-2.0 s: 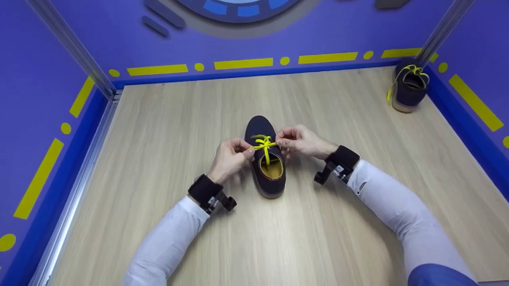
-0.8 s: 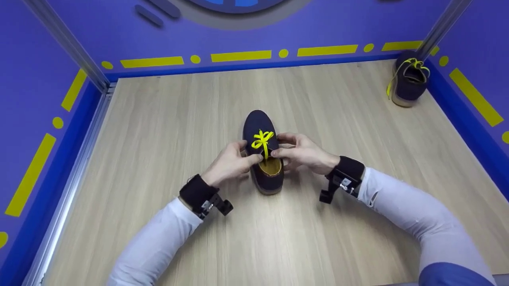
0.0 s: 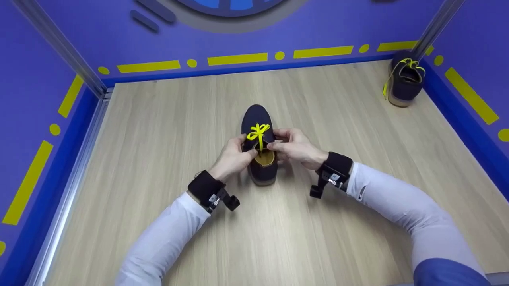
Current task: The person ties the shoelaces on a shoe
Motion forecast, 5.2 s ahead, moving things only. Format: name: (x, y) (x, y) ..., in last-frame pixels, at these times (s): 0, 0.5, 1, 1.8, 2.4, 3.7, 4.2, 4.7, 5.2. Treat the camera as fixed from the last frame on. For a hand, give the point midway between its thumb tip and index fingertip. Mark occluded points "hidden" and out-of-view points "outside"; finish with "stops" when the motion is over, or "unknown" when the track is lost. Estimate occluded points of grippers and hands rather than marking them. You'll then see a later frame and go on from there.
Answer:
dark shoe with yellow laces: (259, 145) (259, 133) (257, 120) (254, 103) stops
left hand: (256, 145) (256, 134) (252, 120) (248, 104) (246, 102) (260, 164) stops
right hand: (271, 144) (270, 131) (268, 116) (264, 100) (268, 96) (395, 72) (414, 83) stops

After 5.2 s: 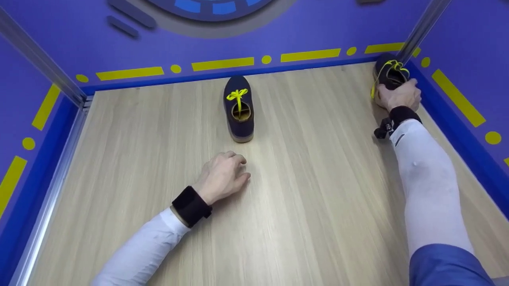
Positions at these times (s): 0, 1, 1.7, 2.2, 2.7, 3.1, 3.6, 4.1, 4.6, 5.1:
dark shoe with yellow laces: (390, 79) (354, 90) (315, 105) (292, 119) (280, 133) (277, 142) (276, 146) (276, 146) (273, 147) (274, 153)
left hand: (250, 172) (262, 163) (268, 153) (272, 148) (275, 136) (276, 143) (273, 139) (278, 138) (275, 136) (280, 140)
right hand: (398, 86) (359, 94) (321, 113) (299, 131) (287, 147) (285, 160) (288, 131) (285, 131) (286, 132) (283, 137)

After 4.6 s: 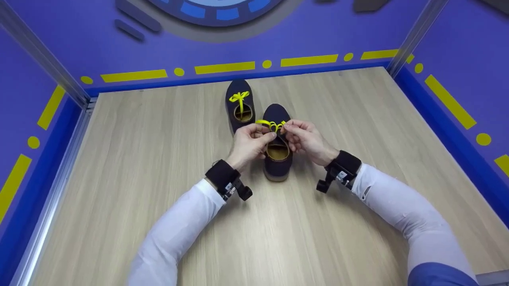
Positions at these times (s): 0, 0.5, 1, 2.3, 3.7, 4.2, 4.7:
dark shoe with yellow laces: (277, 143) (277, 148) (278, 151) (271, 168) (281, 168) stops
right hand: (287, 132) (284, 137) (285, 130) (286, 128) (292, 138) (283, 147) (282, 146)

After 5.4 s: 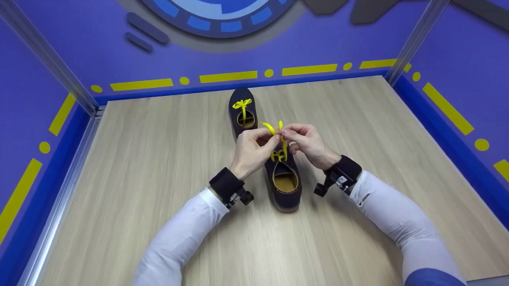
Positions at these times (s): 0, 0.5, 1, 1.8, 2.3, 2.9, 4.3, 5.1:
left hand: (282, 140) (275, 139) (259, 153) (240, 176) (254, 167) (269, 176) (284, 160) (284, 161)
right hand: (283, 136) (292, 136) (310, 149) (330, 169) (312, 161) (300, 170) (303, 168) (301, 153)

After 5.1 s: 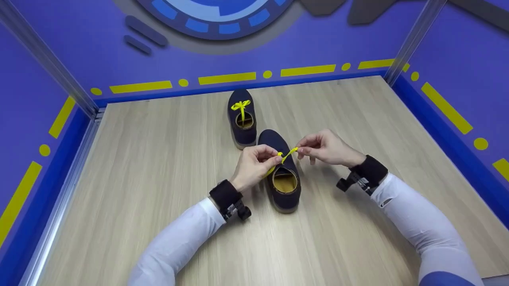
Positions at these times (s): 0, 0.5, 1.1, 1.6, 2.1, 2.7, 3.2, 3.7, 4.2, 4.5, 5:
left hand: (283, 162) (285, 161) (282, 161) (283, 161) (280, 159) (278, 159) (280, 156) (278, 155) (274, 165) (281, 172) (297, 166)
right hand: (300, 154) (282, 139) (262, 141) (282, 154) stops

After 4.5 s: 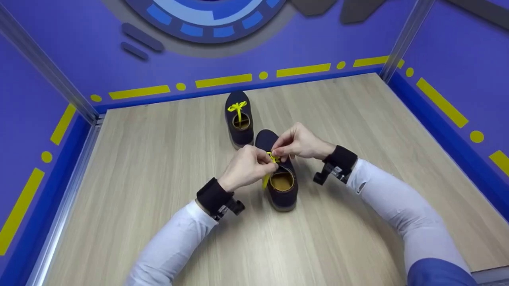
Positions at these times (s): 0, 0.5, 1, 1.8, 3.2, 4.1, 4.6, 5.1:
left hand: (277, 171) (293, 164) (297, 161) (279, 154) (279, 155) (277, 158) (278, 160) (279, 163)
right hand: (275, 156) (278, 155) (280, 155) (278, 154) (279, 158) (282, 162) stops

